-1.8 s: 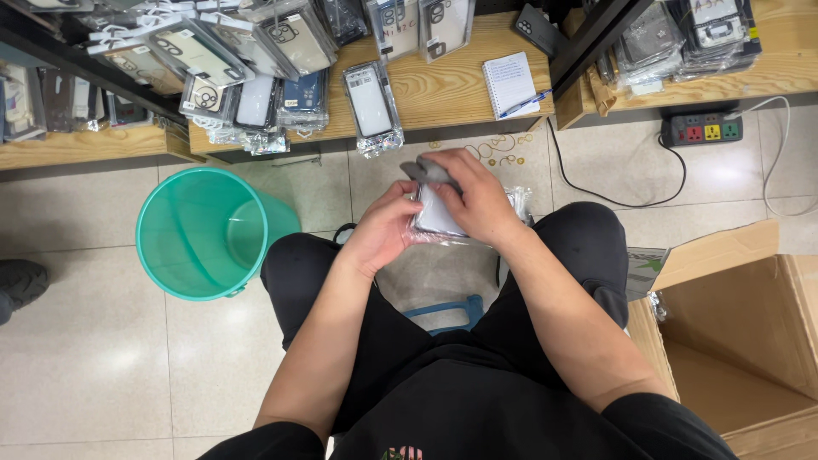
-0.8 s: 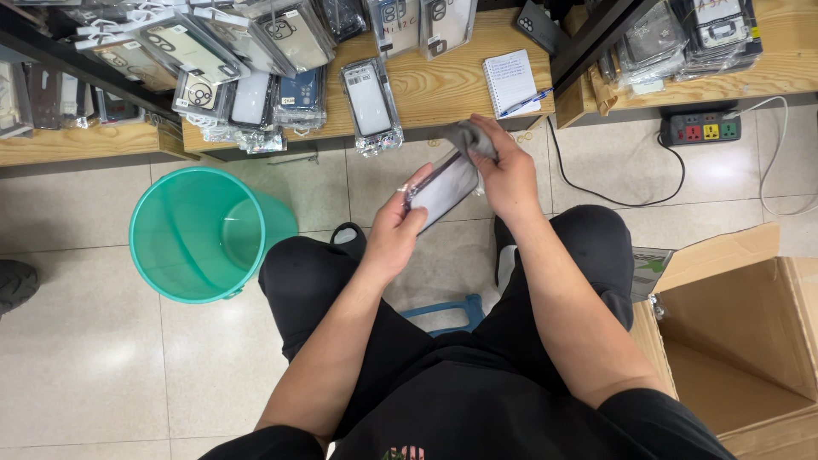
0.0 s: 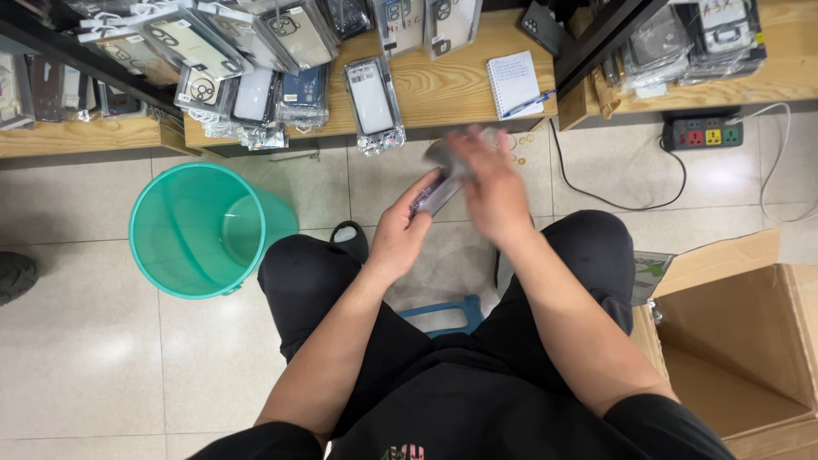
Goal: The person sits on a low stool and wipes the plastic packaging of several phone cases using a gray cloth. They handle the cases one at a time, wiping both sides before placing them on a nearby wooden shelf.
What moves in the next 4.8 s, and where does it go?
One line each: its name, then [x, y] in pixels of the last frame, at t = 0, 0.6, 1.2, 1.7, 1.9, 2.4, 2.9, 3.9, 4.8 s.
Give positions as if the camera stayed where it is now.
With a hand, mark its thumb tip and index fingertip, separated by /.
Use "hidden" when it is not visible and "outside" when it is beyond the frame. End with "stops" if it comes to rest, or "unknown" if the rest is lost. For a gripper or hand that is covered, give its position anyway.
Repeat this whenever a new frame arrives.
gray cloth: [447, 156] [451, 137] [402, 195] [401, 187] [453, 127] [412, 177] [453, 241] [462, 179] [426, 208]
bagged purple star phone case: [441, 189] [431, 187] [426, 150] [426, 142] [427, 164] [446, 163] [396, 148] [442, 216] [440, 199]
left hand: [429, 225]/[439, 180] [414, 217]/[417, 170] [412, 194]/[396, 153] [404, 196]/[390, 154] [419, 191]/[409, 150] [357, 183]/[420, 158] [372, 170]/[381, 157] [467, 229]/[463, 206] [448, 242]/[450, 212]
right hand: [459, 185]/[451, 146] [462, 175]/[455, 131] [410, 220]/[396, 187] [433, 210]/[401, 178] [469, 160]/[467, 115] [428, 178]/[398, 157] [471, 241]/[444, 219] [460, 212]/[465, 165] [448, 219]/[420, 199]

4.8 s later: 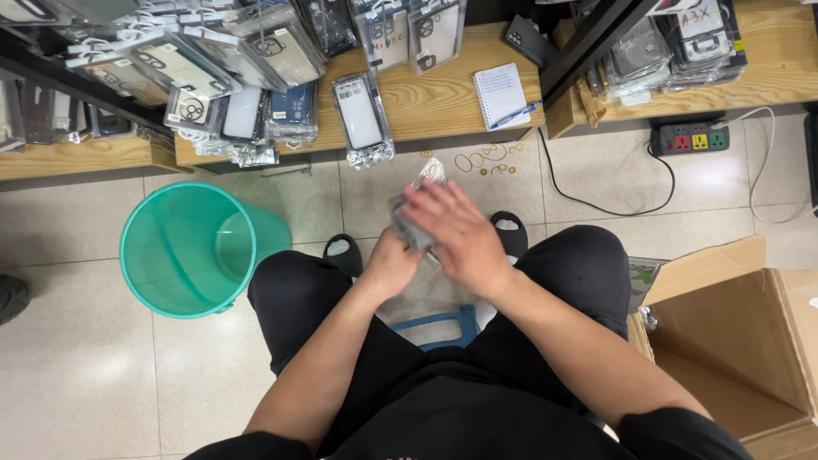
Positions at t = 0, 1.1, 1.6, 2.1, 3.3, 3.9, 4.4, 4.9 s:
gray cloth: [410, 224] [472, 165] [450, 264] [428, 216] [404, 208] [402, 218] [435, 172] [459, 290]
bagged purple star phone case: [427, 211] [423, 241] [370, 227] [431, 257] [428, 196] [430, 247] [435, 239] [385, 229]
left hand: [436, 254]/[437, 223] [407, 199]/[406, 199] [347, 184]/[350, 189] [406, 204]/[416, 201] [444, 237]/[435, 191] [432, 248]/[431, 209] [416, 224]/[413, 182] [361, 204]/[354, 182]
right hand: [433, 234]/[403, 214] [478, 184]/[479, 149] [461, 280]/[434, 263] [448, 216]/[440, 189] [416, 238]/[396, 208] [423, 235]/[396, 219] [454, 198]/[430, 176] [481, 302]/[453, 281]

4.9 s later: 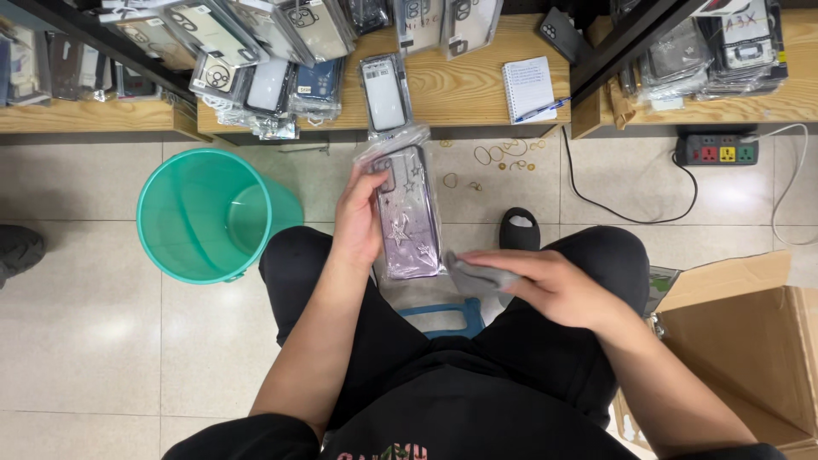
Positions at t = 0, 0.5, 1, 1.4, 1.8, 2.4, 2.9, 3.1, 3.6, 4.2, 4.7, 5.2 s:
gray cloth: [478, 276] [444, 215] [483, 248] [503, 223] [401, 236] [405, 195] [481, 139] [405, 156] [445, 181] [404, 243] [384, 182] [401, 160]
bagged purple star phone case: [405, 211] [424, 204] [437, 164] [399, 158] [377, 147] [381, 153] [395, 171] [365, 158] [369, 174] [393, 181] [409, 172] [425, 232]
left hand: [385, 183]/[379, 161] [403, 173]/[394, 157] [416, 175]/[419, 150] [410, 188]/[396, 153] [388, 180]/[389, 167] [387, 176]/[418, 165] [362, 157]/[415, 140] [334, 172]/[408, 141] [330, 164]/[392, 135] [324, 176]/[404, 152] [368, 174]/[411, 167] [368, 163]/[456, 167]
right hand: [498, 290]/[473, 266] [464, 241]/[431, 233] [501, 266]/[491, 229] [511, 246]/[510, 203] [409, 263]/[396, 230] [419, 226]/[404, 193] [483, 172]/[492, 123] [412, 194]/[403, 155] [469, 188]/[466, 159] [418, 268]/[411, 233] [392, 224]/[377, 188] [412, 196]/[391, 169]

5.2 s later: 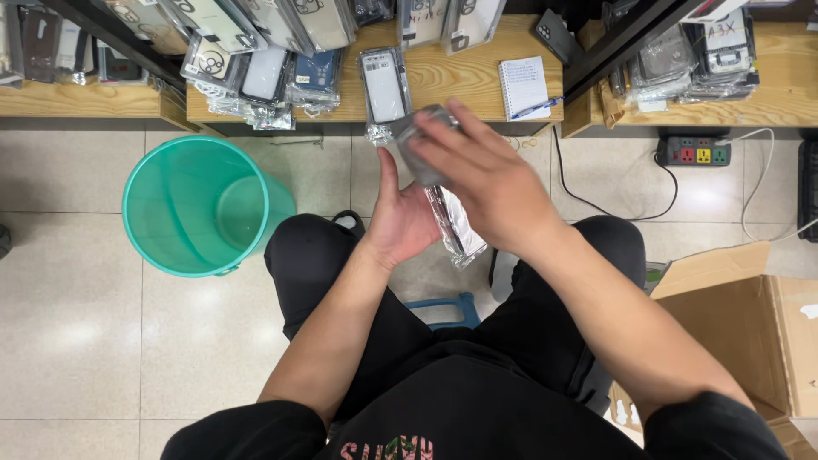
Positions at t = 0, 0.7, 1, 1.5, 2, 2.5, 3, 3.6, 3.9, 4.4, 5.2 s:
gray cloth: [424, 144] [509, 228] [500, 214] [482, 239] [481, 239] [477, 218] [468, 194] [462, 186] [473, 162] [549, 94] [439, 169]
bagged purple star phone case: [451, 215] [438, 174] [474, 145] [493, 106] [489, 84] [485, 78] stops
bagged black-rimmed clear phone case: [385, 88] [385, 88] [385, 88] [385, 88] [385, 88] [390, 87] [379, 87] [384, 85] [400, 98] [459, 130] [436, 90]
left hand: [384, 149]/[470, 156] [436, 181]/[428, 174] [473, 145]/[459, 140] [484, 110]/[475, 111] [478, 87]/[454, 90] [413, 115]/[379, 89] [398, 109]/[367, 81] [403, 119]/[358, 77] [405, 105]/[402, 109] [450, 133]/[455, 113] [395, 60]/[439, 76]
right hand: [434, 181]/[414, 153] [520, 236]/[504, 225] [508, 219]/[492, 213] [495, 247]/[487, 251] [497, 247]/[485, 250] [485, 213]/[468, 212] [473, 188]/[460, 188] [467, 181]/[458, 185] [484, 143]/[479, 146] [567, 87]/[562, 61] [450, 189]/[424, 159]

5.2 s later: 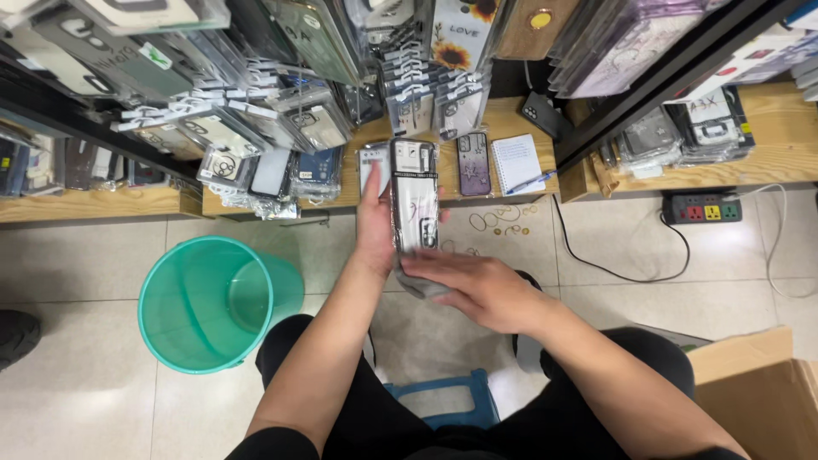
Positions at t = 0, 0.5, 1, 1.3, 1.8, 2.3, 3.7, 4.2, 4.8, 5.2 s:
gray cloth: [422, 281] [487, 161] [431, 311] [519, 185] [458, 192] [480, 228] [421, 207] [503, 151] [444, 225] [564, 137]
bagged black-rimmed clear phone case: [415, 204] [466, 230] [416, 186] [434, 202] [435, 203] [400, 169] [377, 165] [410, 171] [378, 158] [433, 184]
left hand: [380, 171]/[423, 179] [451, 197]/[490, 206] [393, 156]/[432, 156] [426, 192]/[431, 178] [426, 187]/[439, 181] [385, 158]/[405, 141] [397, 168]/[418, 170] [434, 187]/[451, 185] [404, 164]/[413, 176] [447, 192]/[436, 188]
right hand: [434, 300]/[406, 274] [489, 188]/[492, 149] [437, 297]/[412, 275] [537, 185]/[528, 167] [465, 225]/[453, 192] [507, 235]/[495, 232] [434, 241]/[421, 211] [509, 178]/[509, 133] [470, 230]/[460, 213] [578, 148]/[581, 121]

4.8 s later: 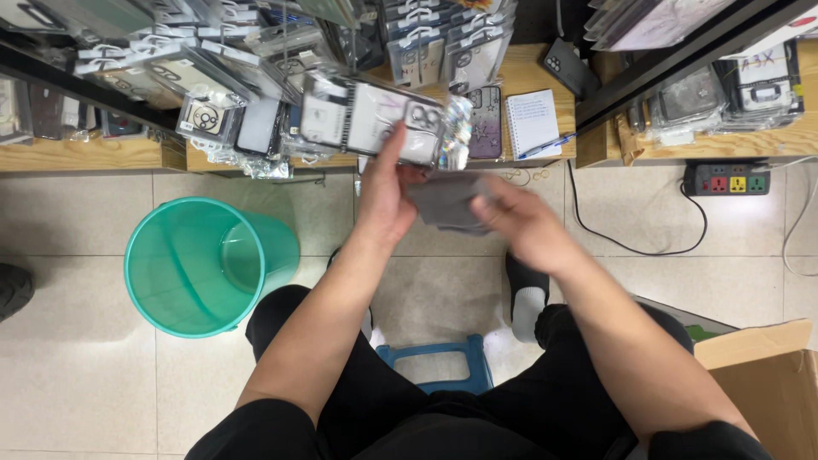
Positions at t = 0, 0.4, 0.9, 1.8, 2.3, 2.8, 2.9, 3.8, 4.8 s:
gray cloth: [450, 202] [601, 106] [558, 122] [551, 126] [470, 212] [560, 131] [558, 132] [432, 267] [554, 137]
bagged black-rimmed clear phone case: [377, 121] [439, 152] [473, 186] [459, 182] [395, 147] [396, 147] [422, 170] [404, 173] [432, 127]
left hand: [407, 130]/[417, 143] [455, 163]/[442, 156] [459, 166]/[466, 163] [453, 153]/[461, 156] [375, 131]/[384, 127] [351, 124]/[410, 112] [401, 142]/[441, 137] [397, 145]/[407, 160] [451, 173]/[446, 136]
right hand: [480, 209]/[469, 188] [617, 121]/[625, 86] [553, 143]/[579, 99] [544, 151]/[561, 100] [480, 237]/[454, 203] [596, 128]/[559, 120] [597, 128]/[558, 120] [448, 290]/[417, 262] [591, 134]/[570, 118]

